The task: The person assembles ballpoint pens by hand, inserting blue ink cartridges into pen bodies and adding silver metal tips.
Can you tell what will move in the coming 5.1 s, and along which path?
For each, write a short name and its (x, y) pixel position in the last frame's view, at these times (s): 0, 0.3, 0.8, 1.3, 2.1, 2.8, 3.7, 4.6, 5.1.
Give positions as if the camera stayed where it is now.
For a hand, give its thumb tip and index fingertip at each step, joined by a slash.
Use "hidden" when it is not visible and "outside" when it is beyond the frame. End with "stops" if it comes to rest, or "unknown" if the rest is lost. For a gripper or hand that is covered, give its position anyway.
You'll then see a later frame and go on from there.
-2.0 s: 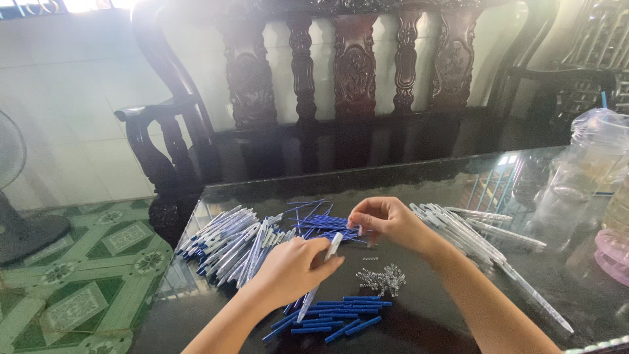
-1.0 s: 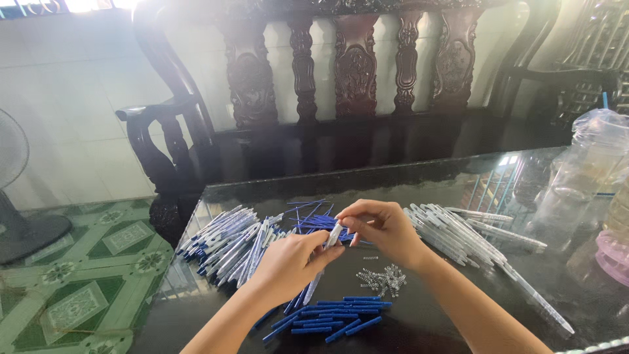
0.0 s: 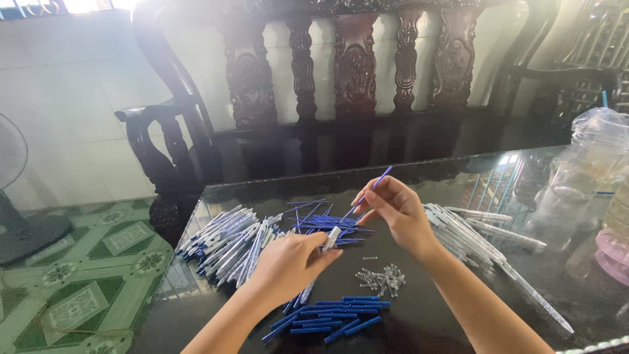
clear pen barrel: (318, 266) (318, 266) (308, 256) (293, 245) (294, 243) (296, 242) (314, 242) (262, 226) hidden
blue ink cartridge: (366, 195) (364, 198) (353, 208) (332, 216) (329, 218) (332, 219) hidden hidden hidden
blue pen end tube: hidden hidden hidden hidden (345, 259) (367, 191) (334, 239) hidden hidden
left hand: (339, 252)/(313, 261) (340, 252)/(318, 262) (336, 248)/(338, 247) (323, 229)/(333, 231) (321, 227)/(326, 234) (325, 231)/(329, 232) (317, 228)/(324, 204) (261, 236)/(266, 213) (265, 237)/(255, 230)
right hand: (366, 194)/(362, 197) (363, 198)/(358, 199) (350, 212)/(347, 214) (336, 248)/(335, 227) (344, 247)/(332, 250) (376, 187)/(368, 187) (341, 240)/(337, 242) (370, 220)/(377, 227) (415, 227)/(413, 233)

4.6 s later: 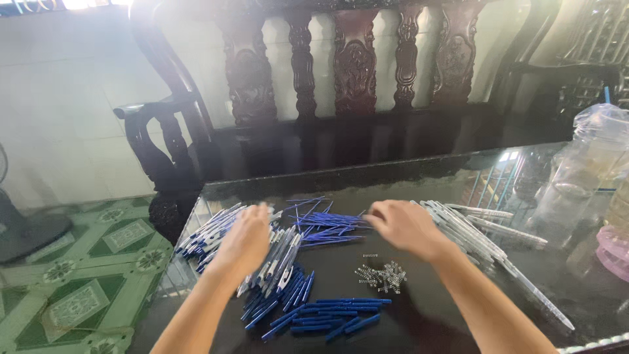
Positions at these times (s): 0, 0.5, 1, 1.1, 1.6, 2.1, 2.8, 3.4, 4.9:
clear pen barrel: hidden hidden hidden hidden (346, 255) (324, 228) (305, 257) (305, 256) (301, 251)
small metal spring: hidden hidden hidden hidden hidden hidden (369, 263) (335, 242) hidden
left hand: (259, 232)/(265, 210) (263, 233)/(253, 226) (283, 225)/(278, 216) (287, 227)/(284, 217) (313, 241)/(307, 239) (327, 246)/(300, 239) (324, 251)/(309, 264) (330, 257)/(313, 258) (323, 247)/(307, 258)
right hand: (369, 216)/(375, 224) (414, 223)/(411, 229) (399, 228)/(400, 236) (398, 217)/(400, 221) (364, 264)/(349, 256) (348, 237)/(345, 238) (373, 263)/(373, 263) (346, 242)/(340, 243) (353, 247)/(345, 252)

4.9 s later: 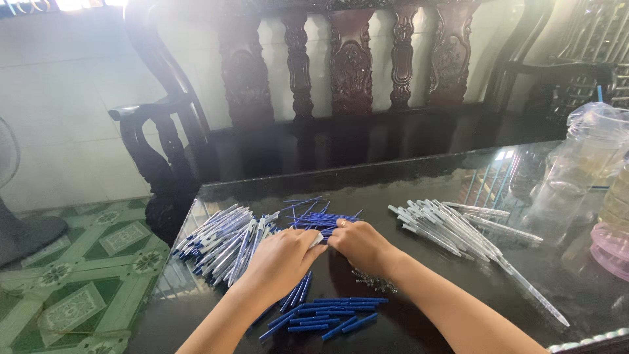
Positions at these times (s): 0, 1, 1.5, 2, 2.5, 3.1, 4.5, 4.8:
clear pen barrel: (300, 252) (303, 255) (293, 245) (292, 243) (296, 247) (293, 245) (315, 237) (259, 222)
blue ink cartridge: hidden (350, 209) (326, 218) (323, 217) (329, 220) (319, 224) hidden hidden
blue pen end tube: hidden hidden hidden hidden (355, 202) (339, 209) hidden hidden
left hand: (322, 247)/(306, 258) (329, 248)/(317, 252) (322, 227)/(328, 234) (319, 229)/(321, 228) (321, 232)/(320, 236) (319, 232)/(321, 231) (309, 248)/(335, 215) (247, 241)/(258, 202)
right hand: (352, 247)/(343, 252) (340, 221)/(342, 217) (327, 235)/(326, 219) (334, 297)/(326, 294) (360, 196)/(352, 196) (356, 195)/(337, 203) (335, 225)/(340, 254) (410, 230)/(411, 222)

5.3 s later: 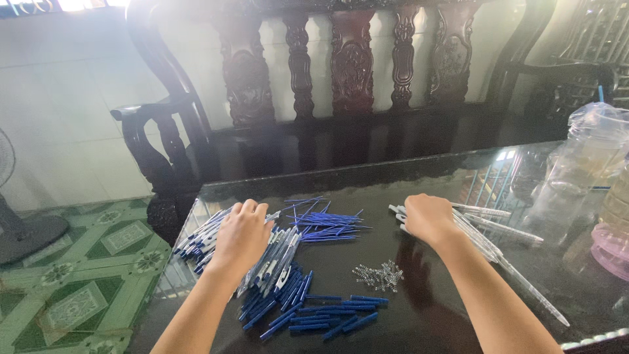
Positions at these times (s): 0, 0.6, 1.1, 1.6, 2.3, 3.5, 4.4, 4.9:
clear pen barrel: hidden (318, 241) (293, 241) (302, 268) (309, 277) (306, 268) (303, 267) (310, 268)
small metal spring: hidden hidden (356, 261) (343, 239) (333, 232) hidden hidden hidden
left hand: (270, 225)/(265, 210) (314, 211)/(318, 232) (315, 221)/(324, 239) (330, 252)/(309, 265) (333, 253)/(321, 268) (324, 235)/(313, 256) (329, 246)/(315, 254) (331, 247)/(336, 236)
right hand: (415, 214)/(417, 221) (330, 245)/(324, 244) (355, 266)/(355, 258) (349, 240)/(343, 240) (343, 220)/(336, 218) (349, 238)/(340, 242) (354, 224)/(357, 222) (347, 210)/(347, 208)

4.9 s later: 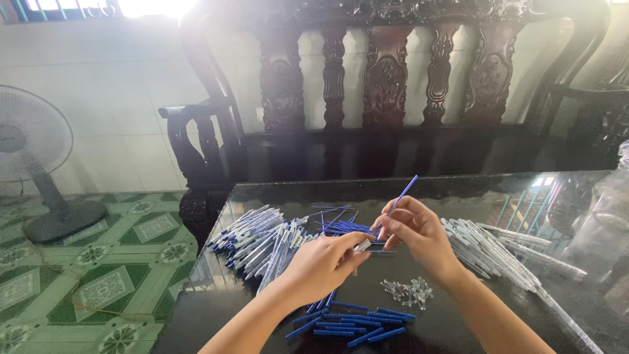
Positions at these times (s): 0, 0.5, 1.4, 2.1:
clear pen barrel: (342, 272) (339, 265) (322, 259) (330, 259)
blue ink cartridge: (396, 206) (391, 213) (359, 221) (363, 229)
left hand: (365, 254)/(369, 244) (364, 249)/(360, 253) (358, 232)/(363, 233) (359, 240)/(362, 239)
right hand: (383, 220)/(383, 217) (383, 216)/(379, 226) (355, 302)/(354, 295) (357, 299)/(352, 291)

